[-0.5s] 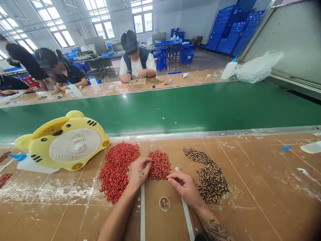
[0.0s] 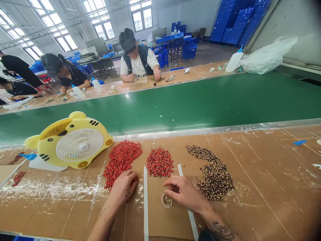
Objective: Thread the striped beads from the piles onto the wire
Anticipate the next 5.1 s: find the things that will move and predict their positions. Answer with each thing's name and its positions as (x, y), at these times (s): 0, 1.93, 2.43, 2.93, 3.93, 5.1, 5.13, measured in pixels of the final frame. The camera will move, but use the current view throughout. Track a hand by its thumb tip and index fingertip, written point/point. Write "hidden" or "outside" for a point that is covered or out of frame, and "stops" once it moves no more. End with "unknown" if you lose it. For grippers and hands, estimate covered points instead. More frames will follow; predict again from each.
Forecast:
thin wooden stick: (167, 198) hidden hidden (166, 192) (165, 179) (167, 198) (167, 198)
left hand: (134, 180)/(136, 184) (164, 187)/(165, 187) (156, 183)/(160, 178) (160, 185)/(162, 182) (161, 183)/(161, 181) stops

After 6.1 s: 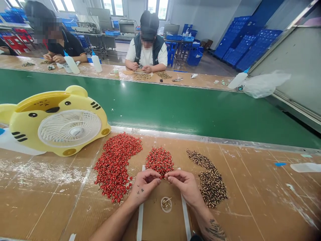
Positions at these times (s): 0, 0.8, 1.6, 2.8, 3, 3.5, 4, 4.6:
left hand: (161, 180)/(161, 179) (160, 181)/(164, 181) (159, 183)/(162, 186) (139, 167)/(141, 168) (132, 181)/(133, 186) (141, 177)/(144, 179) (157, 174)/(159, 173) (158, 177)/(160, 175)
right hand: (168, 177)/(167, 176) (164, 180)/(163, 181) (164, 182)/(162, 185) (176, 186)/(174, 187) (173, 200)/(172, 199) (169, 203)/(170, 207) (169, 200)/(173, 206) (168, 199)/(173, 205)

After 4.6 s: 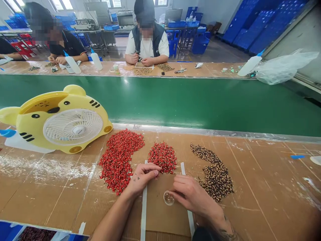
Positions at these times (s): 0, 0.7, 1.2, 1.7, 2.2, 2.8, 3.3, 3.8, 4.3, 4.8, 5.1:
thin wooden stick: (169, 194) (171, 195) (170, 175) (168, 175) (168, 197) stops
black and gold striped bead: hidden hidden hidden hidden hidden hidden hidden (192, 174) (167, 174) (165, 174) hidden
left hand: (159, 172)/(162, 170) (162, 175)/(164, 172) (164, 176)/(165, 173) (163, 174)/(164, 172) (163, 174)/(164, 172) (163, 174)/(164, 172) (163, 174)/(164, 172) (164, 175)/(164, 173) (162, 175)/(165, 175) (162, 175)/(165, 176) (160, 176)/(167, 177)
right hand: (170, 193)/(175, 199) (175, 192)/(179, 197) (178, 174)/(180, 182) (175, 174)/(181, 184) (185, 182)/(191, 189) (201, 177)/(198, 181) (201, 177)/(197, 178) (194, 175)/(190, 177) (169, 175)/(167, 176) (168, 176)/(165, 179) (168, 176)/(167, 178)

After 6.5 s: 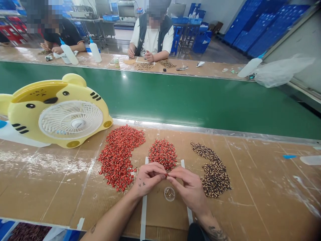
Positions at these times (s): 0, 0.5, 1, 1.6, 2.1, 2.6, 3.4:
small red bead: (167, 175) (167, 178) (166, 185) (167, 186) (166, 182) (165, 181) hidden
black and gold striped bead: (168, 176) (168, 179) (168, 186) (169, 187) (175, 180) (176, 181) (207, 193)
left hand: (166, 176)/(167, 176) (163, 181)/(168, 182) (163, 189)/(167, 190) (164, 190)/(167, 190) (162, 183)/(166, 186) (161, 182)/(165, 183) (158, 175)/(162, 179)
right hand: (170, 177)/(168, 178) (171, 181)/(167, 180) (171, 188)/(168, 186) (172, 188)/(170, 187) (179, 181)/(175, 184) (178, 181)/(176, 184) (209, 193)/(207, 197)

